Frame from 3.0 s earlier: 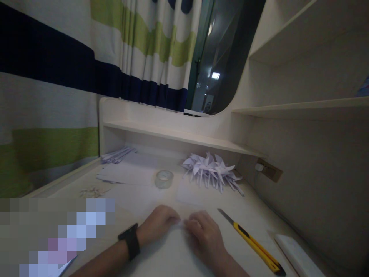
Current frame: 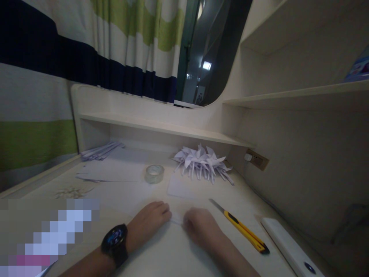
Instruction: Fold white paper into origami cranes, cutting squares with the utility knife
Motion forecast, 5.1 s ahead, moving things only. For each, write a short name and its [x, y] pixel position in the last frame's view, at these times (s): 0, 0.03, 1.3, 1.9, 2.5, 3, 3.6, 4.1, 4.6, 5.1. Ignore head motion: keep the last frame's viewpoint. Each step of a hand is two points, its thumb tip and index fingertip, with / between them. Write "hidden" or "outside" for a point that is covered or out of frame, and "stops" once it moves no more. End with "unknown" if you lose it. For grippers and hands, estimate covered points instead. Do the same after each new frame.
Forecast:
small folded white paper: [176, 221] [176, 221] [178, 218] [180, 217] [178, 214] [174, 220] [172, 228] [172, 225] [173, 225] [174, 219]
left hand: [168, 220]/[167, 221] [168, 220]/[166, 221] [166, 218]/[168, 219] [174, 219]/[176, 217] [174, 218]/[174, 218] [177, 206]/[176, 213] [171, 209]/[170, 203] [170, 210]/[170, 214] [171, 217]/[171, 218] [171, 211]/[171, 213]
right hand: [189, 223]/[188, 227] [189, 223]/[188, 227] [182, 222]/[178, 220] [180, 216]/[179, 217] [185, 212]/[180, 215] [177, 217]/[175, 210] [174, 222]/[173, 230] [179, 216]/[185, 227] [180, 219]/[178, 221] [185, 215]/[180, 214]

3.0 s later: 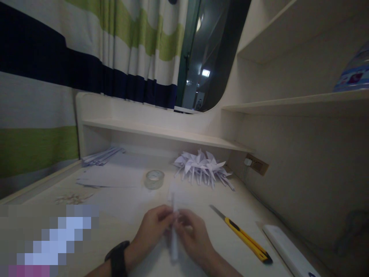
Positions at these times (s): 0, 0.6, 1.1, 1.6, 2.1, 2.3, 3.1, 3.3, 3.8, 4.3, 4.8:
small folded white paper: [174, 227] [171, 236] [172, 232] [173, 232] [174, 226] [174, 225] [174, 225] [174, 225] [174, 223] [173, 225] [174, 226]
left hand: [177, 212]/[176, 220] [171, 216]/[170, 209] [170, 217]/[170, 221] [171, 224]/[171, 225] [171, 218]/[171, 220] [171, 219]/[171, 218] [171, 219]/[176, 224] [169, 219]/[175, 222] [169, 219]/[174, 216] [171, 220]/[172, 220] [171, 224]/[170, 220]
right hand: [177, 224]/[175, 216] [174, 230]/[172, 238] [179, 223]/[185, 234] [180, 226]/[178, 228] [185, 221]/[180, 220] [185, 221]/[180, 218] [189, 222]/[182, 216] [190, 221]/[181, 216] [190, 221]/[183, 216] [188, 223]/[183, 220] [183, 221]/[180, 220]

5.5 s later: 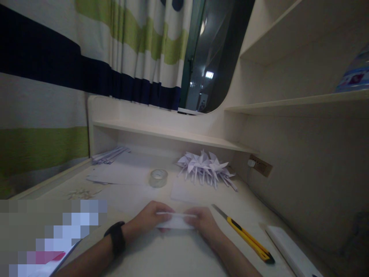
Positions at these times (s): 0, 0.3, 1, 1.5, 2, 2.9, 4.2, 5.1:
right hand: [183, 218]/[184, 221] [185, 215]/[186, 222] [188, 213]/[184, 218] [188, 213]/[184, 218] [188, 216]/[187, 218] [189, 212]/[187, 220] [186, 215]/[185, 223] [185, 216]/[182, 218]

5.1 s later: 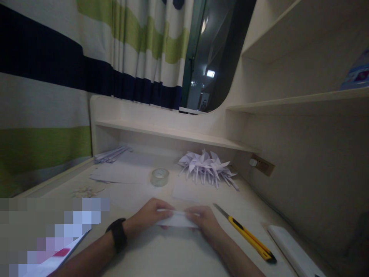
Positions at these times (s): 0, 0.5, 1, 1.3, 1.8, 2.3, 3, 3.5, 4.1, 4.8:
left hand: [175, 213]/[175, 216] [174, 209]/[176, 214] [174, 210]/[176, 213] [174, 211]/[176, 211] [172, 208]/[174, 211] [174, 209]/[175, 212] [174, 212]/[175, 211] [174, 214]/[174, 213] [171, 214]/[172, 213] [174, 213]/[168, 224]
right hand: [187, 215]/[183, 217] [189, 212]/[185, 210] [190, 214]/[186, 209] [192, 216]/[187, 209] [192, 214]/[187, 209] [192, 213]/[187, 209] [191, 214]/[186, 210] [187, 215]/[185, 212] [185, 215]/[183, 215] [184, 215]/[183, 218]

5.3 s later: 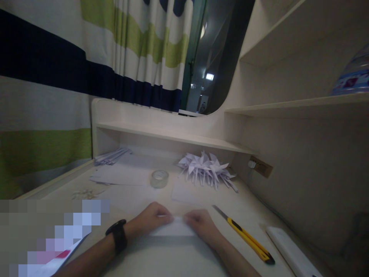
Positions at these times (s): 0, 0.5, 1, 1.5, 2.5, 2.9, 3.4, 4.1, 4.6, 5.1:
left hand: [173, 218]/[170, 227] [174, 218]/[173, 225] [170, 221]/[170, 225] [167, 215]/[161, 225] [132, 216]/[132, 200] [140, 211]/[141, 199] [176, 214]/[175, 216] [175, 217]/[176, 217] [171, 215]/[175, 213] [172, 217]/[173, 216]
right hand: [183, 218]/[183, 228] [183, 220]/[182, 227] [190, 218]/[191, 226] [188, 219]/[190, 226] [187, 218]/[186, 217] [188, 218]/[186, 216] [185, 220]/[185, 217] [185, 217]/[183, 215] [188, 216]/[185, 214] [188, 220]/[187, 219]

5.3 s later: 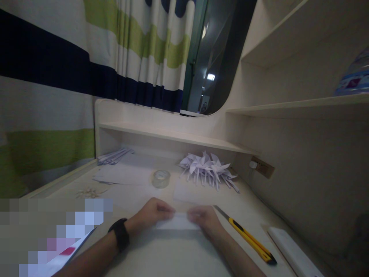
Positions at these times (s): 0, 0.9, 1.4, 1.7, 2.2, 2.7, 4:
left hand: [174, 216]/[174, 214] [176, 219]/[175, 221] [177, 218]/[175, 224] [176, 221]/[176, 226] [175, 221]/[176, 226] [175, 214]/[178, 216] [174, 217]/[175, 216]
right hand: [188, 217]/[187, 214] [185, 218]/[184, 219] [185, 217]/[185, 223] [188, 219]/[186, 224] [189, 218]/[188, 219] [192, 213]/[189, 217] [188, 217]/[188, 212]

